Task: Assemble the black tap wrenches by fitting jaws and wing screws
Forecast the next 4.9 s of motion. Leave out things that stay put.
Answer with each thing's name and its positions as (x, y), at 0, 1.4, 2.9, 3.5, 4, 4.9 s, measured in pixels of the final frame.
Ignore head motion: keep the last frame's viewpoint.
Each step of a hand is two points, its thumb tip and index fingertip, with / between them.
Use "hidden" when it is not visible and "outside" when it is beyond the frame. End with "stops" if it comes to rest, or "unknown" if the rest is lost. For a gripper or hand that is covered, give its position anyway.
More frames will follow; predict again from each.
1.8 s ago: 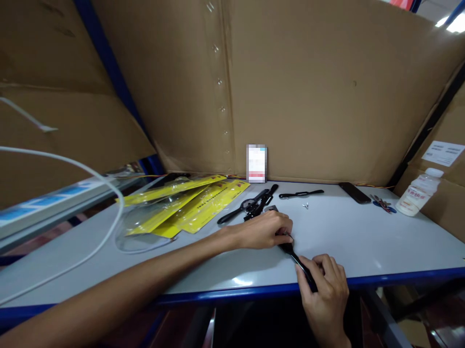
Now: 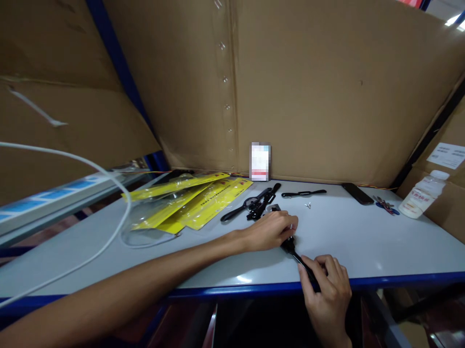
left hand: (292, 232)/(291, 235) (291, 240)/(294, 239) (286, 235)/(295, 244) (287, 234)/(292, 241) (293, 236)/(295, 237) (289, 259)/(300, 242)

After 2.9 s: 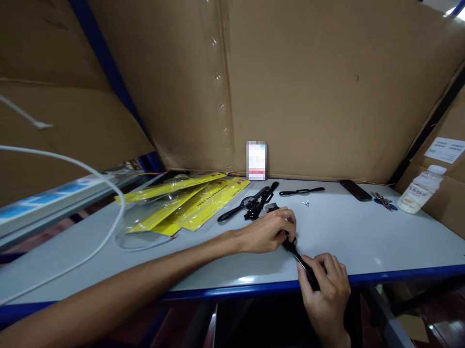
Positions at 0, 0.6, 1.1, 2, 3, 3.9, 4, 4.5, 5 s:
left hand: (284, 233)/(293, 242) (285, 233)/(290, 239) (291, 235)/(293, 236) (287, 258)/(299, 240) (288, 244)/(298, 242) (297, 253)/(297, 244) (296, 254)/(297, 244) (290, 243)/(295, 248) (290, 244)/(289, 243)
right hand: (305, 261)/(301, 259) (305, 261)/(301, 259) (304, 262)/(301, 258) (305, 263)/(300, 260) (285, 298)/(278, 274) (276, 294)/(273, 278) stops

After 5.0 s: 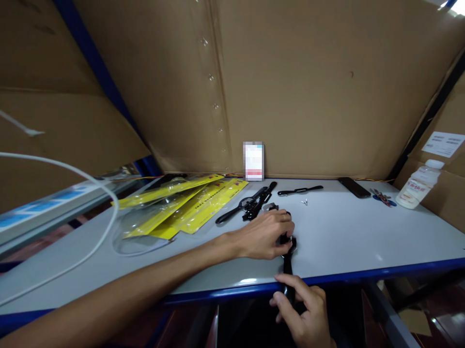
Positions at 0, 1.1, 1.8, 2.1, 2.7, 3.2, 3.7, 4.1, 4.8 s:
left hand: (288, 244)/(287, 242) (291, 245)/(287, 243) (287, 242)/(294, 241) (284, 243)/(285, 252) (284, 235)/(291, 240) (285, 245)/(286, 252) (283, 239)/(287, 247) (293, 254)/(290, 239) (286, 239)/(286, 239)

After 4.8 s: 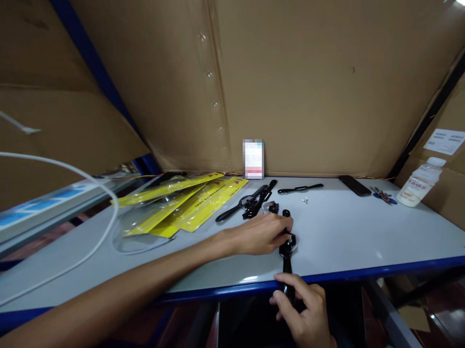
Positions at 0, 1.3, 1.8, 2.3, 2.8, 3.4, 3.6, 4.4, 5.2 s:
black two-handled wrench: (288, 246) (288, 245) (290, 245) (290, 245) (296, 257) (314, 234) (321, 230) (334, 202) (334, 202)
black two-handled wrench: (301, 189) (301, 189) (301, 189) (301, 189) (301, 189) (301, 189) (301, 189) (303, 188) (302, 179)
left hand: (287, 238)/(286, 237) (294, 240)/(279, 244) (291, 241)/(284, 244) (290, 242)/(285, 245) (296, 255)/(291, 256) (269, 199)/(267, 193) (269, 200)/(267, 194) (298, 191)/(296, 188) (297, 182)/(305, 178)
right hand: (275, 294)/(272, 278) (274, 293)/(272, 279) (272, 295)/(270, 281) (272, 296)/(270, 285) (260, 329)/(264, 297) (306, 271)/(300, 254) (316, 259)/(309, 253) (330, 241)/(329, 234) (335, 242)/(330, 237)

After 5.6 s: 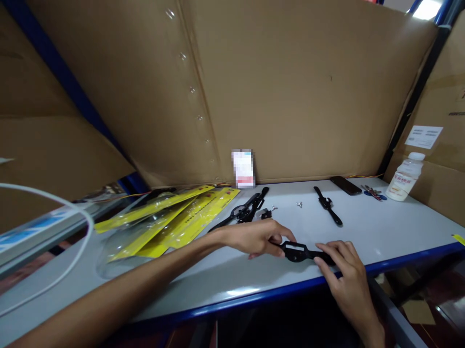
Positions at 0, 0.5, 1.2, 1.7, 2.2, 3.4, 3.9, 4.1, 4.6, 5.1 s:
black two-handled wrench: (296, 252) (320, 238) (304, 235) (304, 236) (304, 235) (294, 242) (296, 240) (296, 240) (297, 239) (294, 241)
small black jaw piece: (267, 214) (267, 214) (265, 217) (261, 229) stops
left hand: (285, 257)/(296, 251) (270, 207)/(276, 206) (269, 223)/(269, 214) (260, 217)/(263, 211) (271, 221)/(265, 210) (289, 241)/(296, 233) (290, 257)/(293, 246) (289, 252)/(289, 250) (286, 248)/(289, 249) (287, 248)/(288, 249)
right hand: (318, 257)/(315, 244) (331, 255)/(330, 246) (313, 259)/(304, 257) (313, 258)/(304, 256) (312, 258)/(304, 256) (310, 264)/(297, 257) (311, 262)/(301, 251) (311, 261)/(303, 250) (313, 262)/(303, 251) (307, 264)/(295, 248)

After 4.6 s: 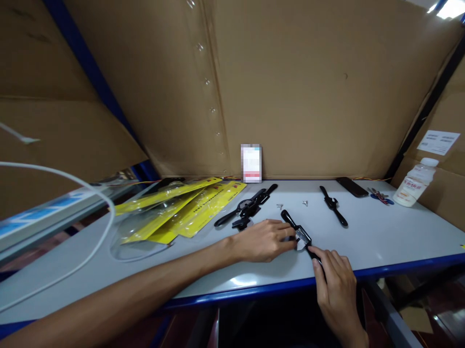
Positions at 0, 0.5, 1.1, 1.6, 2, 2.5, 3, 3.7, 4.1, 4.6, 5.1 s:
small black jaw piece: (267, 224) (267, 224) (267, 224) (268, 226) (272, 236) (293, 231) (298, 236) stops
left hand: (291, 245)/(293, 246) (292, 245)/(292, 246) (270, 204)/(274, 203) (264, 224)/(265, 220) (266, 233)/(263, 233) (288, 228)/(283, 231) (296, 231)/(296, 233) (296, 242)/(301, 243) (289, 225)/(293, 225) (298, 204)/(301, 203) (299, 203)/(298, 205)
right hand: (317, 260)/(308, 248) (312, 262)/(300, 245) stops

